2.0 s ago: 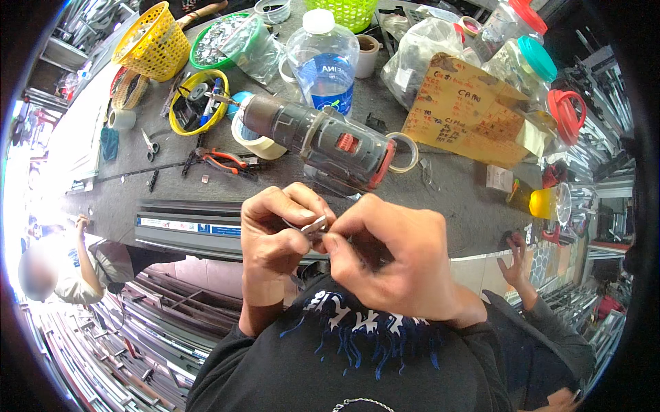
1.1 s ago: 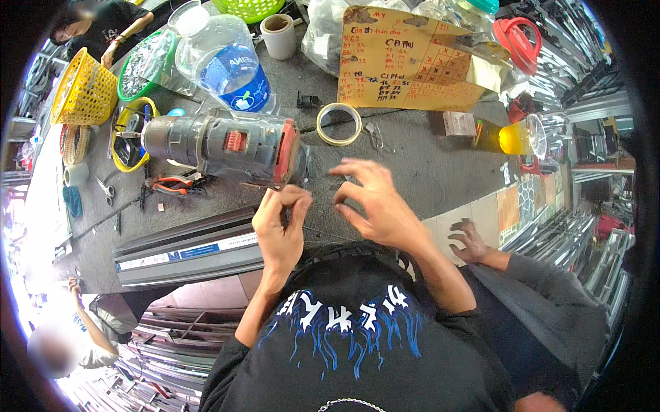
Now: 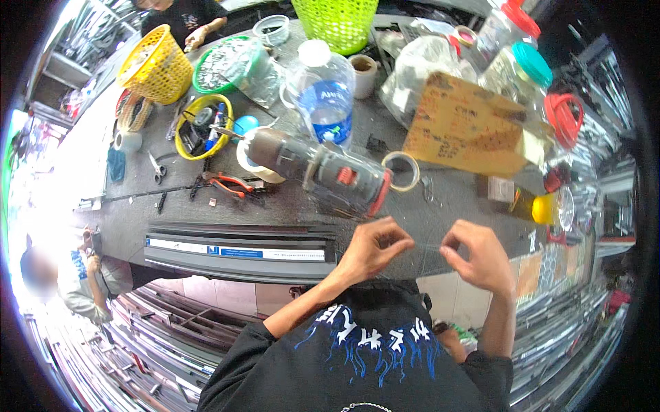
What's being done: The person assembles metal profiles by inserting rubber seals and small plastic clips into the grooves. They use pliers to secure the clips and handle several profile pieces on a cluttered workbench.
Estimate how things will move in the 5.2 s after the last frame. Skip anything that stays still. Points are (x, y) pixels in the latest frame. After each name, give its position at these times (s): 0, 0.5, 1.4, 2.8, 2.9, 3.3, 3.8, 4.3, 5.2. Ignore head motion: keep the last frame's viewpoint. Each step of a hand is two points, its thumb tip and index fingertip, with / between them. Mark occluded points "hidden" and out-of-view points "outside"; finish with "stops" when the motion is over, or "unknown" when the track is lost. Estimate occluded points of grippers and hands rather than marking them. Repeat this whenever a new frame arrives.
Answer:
thin gray cord: (428, 247) (423, 236) (416, 233) (393, 265) stops
left hand: (408, 243)/(404, 241) (415, 240)/(417, 240) (403, 233)/(402, 236) (399, 233)/(399, 233) (397, 231)/(398, 231) (399, 228)/(400, 228) (395, 224)/(396, 227) (395, 227)/(396, 230) (395, 229)/(393, 232)
right hand: (443, 251)/(449, 246) (426, 226)/(427, 233) (426, 224)/(429, 225) (413, 231)/(412, 226) (413, 231)/(412, 225) (411, 232)/(409, 219) (409, 228)/(412, 219) (410, 236)/(415, 226) (408, 241)/(416, 232)

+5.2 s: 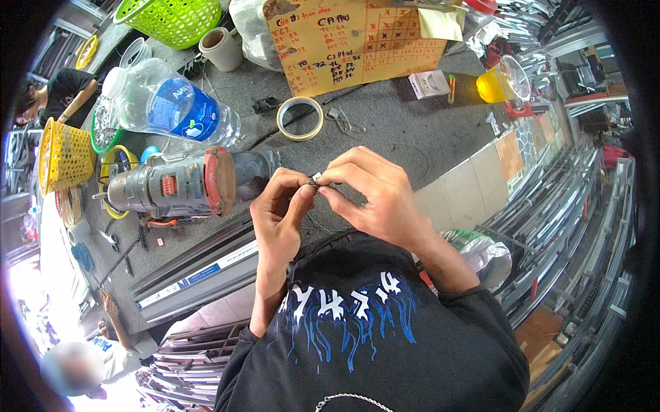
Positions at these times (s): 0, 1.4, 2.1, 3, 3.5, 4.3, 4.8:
left hand: (310, 186)/(310, 189) (300, 176)/(304, 178) (303, 184)/(306, 186) (305, 179)/(306, 180) (302, 180)/(305, 180) (300, 180)/(304, 180) (309, 182)/(310, 181)
right hand: (326, 193)/(328, 181) (317, 179)/(316, 168) (325, 180)/(323, 170) (319, 176)/(317, 170) (320, 178)/(316, 172) (319, 185)/(316, 173) (328, 167)/(333, 161)

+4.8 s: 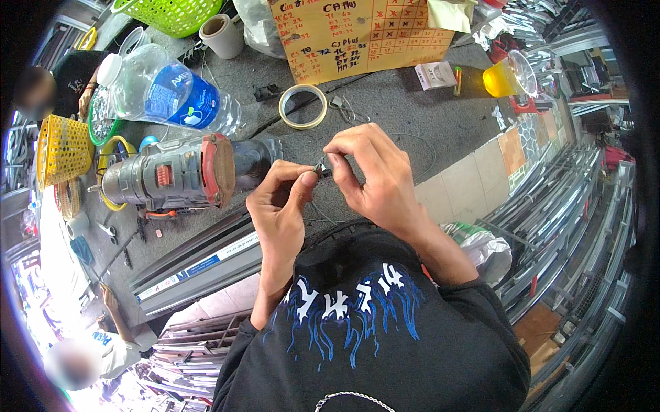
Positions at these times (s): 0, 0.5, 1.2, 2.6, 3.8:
small silver metal tab: (320, 168) (321, 166) (320, 170) hidden (302, 225)
small black plastic clip: (326, 173) (326, 173) (327, 167) hidden (311, 222)
thin gray cord: (325, 214) (325, 214) (322, 213) (391, 172) (379, 181)
left hand: (312, 172)/(313, 171) (312, 172)/(314, 171) (306, 169)/(307, 169) (309, 210)/(307, 208) (312, 231)/(303, 203)
right hand: (332, 157)/(338, 150) (345, 158)/(344, 141) (332, 178)/(335, 157) (495, 122)/(503, 111) (312, 227)/(299, 215)

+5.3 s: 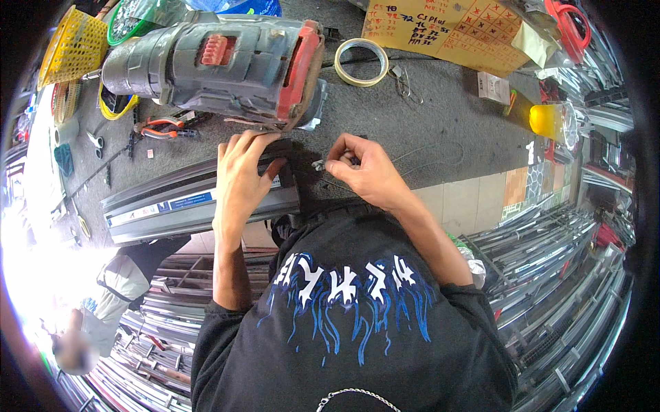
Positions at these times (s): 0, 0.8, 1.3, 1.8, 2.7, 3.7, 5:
orange-handled pliers: (162, 128) (162, 128) (162, 128) (162, 128) (162, 128) (139, 157) (318, 192)
dark gray metal profile: (194, 175) (204, 179) (209, 176) (209, 180) (171, 184) (161, 189) (176, 185)
small silver metal tab: (319, 165) (311, 153) (311, 160) hidden hidden hidden hidden
small black plastic clip: (351, 159) (355, 163) (353, 175) (351, 163) hidden hidden hidden
left hand: (277, 162)/(275, 135) (290, 178)/(286, 145) (301, 180)/(300, 151) (290, 186)/(290, 173) (292, 165)/(288, 153) (297, 167)/(303, 152) (282, 177)/(290, 156)
right hand: (326, 166)/(329, 162) (321, 153)/(317, 159) (313, 161)/(317, 163) (346, 177)/(336, 161) (342, 166)/(333, 150) (154, 164)/(162, 146) (299, 201)/(292, 197)

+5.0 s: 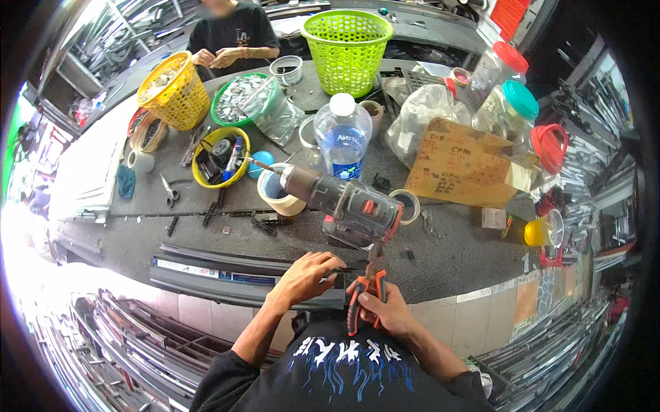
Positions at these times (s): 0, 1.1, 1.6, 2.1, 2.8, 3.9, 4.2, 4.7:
orange-handled pliers: (368, 288) (438, 251) (469, 231) (466, 233) (388, 292) (382, 292) (381, 292) (377, 300)
dark gray metal profile: (253, 262) (263, 264) (264, 264) (268, 262) (292, 267) (295, 269) (293, 270) (299, 272)
left hand: (332, 281)/(342, 266) (324, 279)/(333, 266) (324, 278)/(334, 267) (328, 277)/(338, 261) (341, 287)/(348, 264) (347, 297)/(338, 274) stops
right hand: (354, 293)/(346, 292) (448, 246)/(439, 243) (473, 229)/(470, 228) (454, 226)/(454, 225) (392, 306)/(406, 301) (394, 308)/(411, 302) (396, 312)/(412, 302) (390, 313)/(400, 307)

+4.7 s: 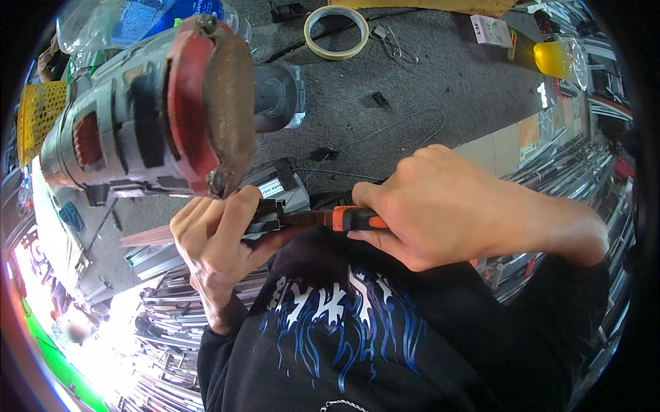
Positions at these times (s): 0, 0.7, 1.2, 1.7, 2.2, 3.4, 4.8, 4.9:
orange-handled pliers: (340, 218) (338, 215) (345, 217) (429, 63) (443, 50) stops
dark gray metal profile: (206, 227) (207, 232) (215, 232) (216, 213) (193, 215) (192, 224) stops
small black plastic clip: (323, 154) (323, 154) (323, 154) (323, 154) hidden (396, 209) hidden hidden
thin gray cord: (382, 130) (382, 130) (382, 130) (382, 130) hidden (339, 206) (378, 164) (360, 143)
left hand: (300, 221)/(252, 193) (301, 215)/(254, 200) (299, 221)/(255, 201) (290, 214)/(244, 184) (270, 216)/(258, 172) (313, 209)/(298, 168) (308, 202)/(302, 172) (303, 205)/(293, 172)
right hand: (371, 230)/(388, 208) (366, 239)/(394, 213) (367, 239)/(382, 214) (430, 84)/(439, 64) (330, 166)/(322, 151) (375, 260)/(387, 199) (469, 160)/(457, 104) (435, 132)/(434, 87)

